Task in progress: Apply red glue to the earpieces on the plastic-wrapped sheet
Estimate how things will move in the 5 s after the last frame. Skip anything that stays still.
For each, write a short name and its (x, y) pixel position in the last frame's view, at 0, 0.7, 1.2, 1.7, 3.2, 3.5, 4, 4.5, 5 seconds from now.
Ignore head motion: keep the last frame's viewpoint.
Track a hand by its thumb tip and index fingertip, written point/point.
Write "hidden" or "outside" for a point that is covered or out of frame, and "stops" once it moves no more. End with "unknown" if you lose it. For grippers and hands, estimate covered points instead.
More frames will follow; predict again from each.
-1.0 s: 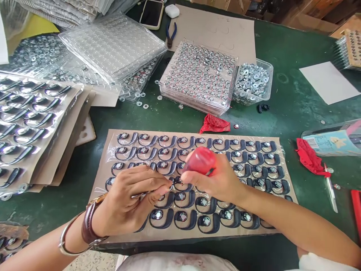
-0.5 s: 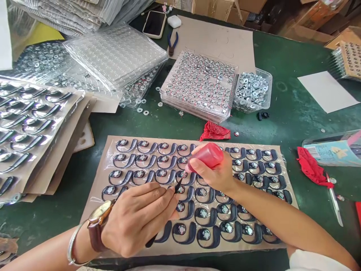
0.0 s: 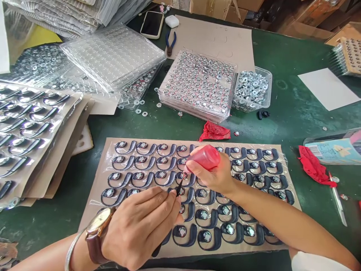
red glue bottle: (205, 158) (206, 155) (207, 156) (204, 164) (204, 146) (205, 144) (208, 142) stops
black tweezers: (174, 202) (173, 198) (165, 195) (154, 177) (177, 182) (178, 181) (178, 181) (175, 180) (170, 179)
left hand: (176, 219)/(183, 205) (173, 214)/(182, 204) (168, 196)/(179, 193) (165, 175)/(175, 178) (177, 200)/(183, 189) (180, 200)/(185, 189) (177, 201)/(185, 189) (175, 195)/(183, 184) (169, 186)/(182, 180)
right hand: (187, 165)/(191, 159) (190, 159)/(193, 160) (192, 160)/(194, 166) (185, 175)/(192, 170) (188, 151)/(191, 147) (189, 147)/(191, 147) (192, 144)/(194, 145) (193, 142)/(195, 148) (193, 143)/(195, 153)

